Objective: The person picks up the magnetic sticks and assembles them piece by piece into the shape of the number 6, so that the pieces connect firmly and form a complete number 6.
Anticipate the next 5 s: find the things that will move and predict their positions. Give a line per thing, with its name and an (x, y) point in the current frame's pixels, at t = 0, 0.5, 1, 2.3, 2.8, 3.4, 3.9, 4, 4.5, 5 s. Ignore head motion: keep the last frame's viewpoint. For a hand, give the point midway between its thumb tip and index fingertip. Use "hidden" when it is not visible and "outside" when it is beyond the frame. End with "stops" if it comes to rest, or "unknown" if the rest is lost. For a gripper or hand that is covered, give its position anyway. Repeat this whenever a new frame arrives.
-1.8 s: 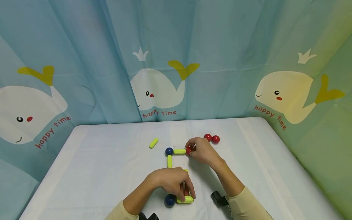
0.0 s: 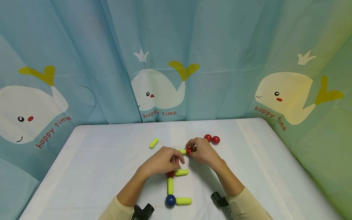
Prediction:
red magnetic ball: (208, 138) (208, 138) (208, 138) (208, 138) (206, 141) (205, 143) (201, 150) (199, 154) (192, 167) (191, 168)
left hand: (188, 166) (181, 153) stops
right hand: (196, 152) (195, 152) (195, 152) (215, 138) (213, 140) (212, 142) (207, 151) (205, 155) (198, 168) (197, 169)

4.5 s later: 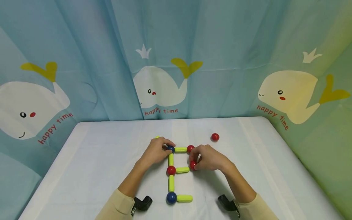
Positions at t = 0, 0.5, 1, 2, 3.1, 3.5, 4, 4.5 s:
right hand: (199, 166) (198, 167) (195, 170) (195, 170) (195, 170) (195, 168) (197, 151) (197, 149)

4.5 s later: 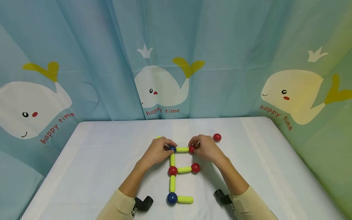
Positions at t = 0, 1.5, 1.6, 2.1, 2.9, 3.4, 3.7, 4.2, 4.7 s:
yellow-green magnetic stick: (159, 137) hidden hidden (157, 141) (160, 143) (172, 145) (182, 155) (193, 172) (198, 181)
left hand: (182, 149) (171, 143) (169, 142) (166, 141) (169, 142) (181, 144) (190, 154) (203, 172) (207, 181)

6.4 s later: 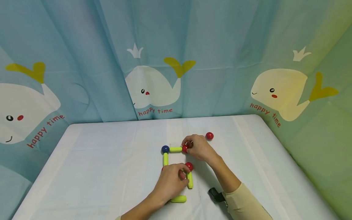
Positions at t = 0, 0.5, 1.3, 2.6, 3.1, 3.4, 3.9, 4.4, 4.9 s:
red magnetic ball: (210, 136) (210, 136) (210, 136) (208, 140) (206, 146) (201, 158) (196, 173) (193, 181) (191, 190)
left hand: (195, 178) (179, 169) (177, 172) (176, 167) stops
right hand: (192, 149) (191, 149) (193, 147) (213, 140) (211, 147) (207, 159) (201, 175) (198, 184) (196, 192)

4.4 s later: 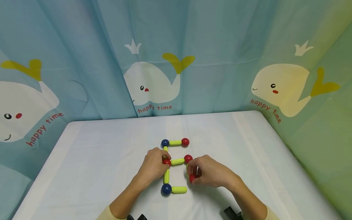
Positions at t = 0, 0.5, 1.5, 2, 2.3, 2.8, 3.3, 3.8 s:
red magnetic ball: (193, 178) (191, 187) stops
left hand: (176, 164) (176, 164) (176, 164) (176, 167) (178, 185) (177, 192) stops
right hand: (198, 181) (196, 188) (197, 180) (195, 162) stops

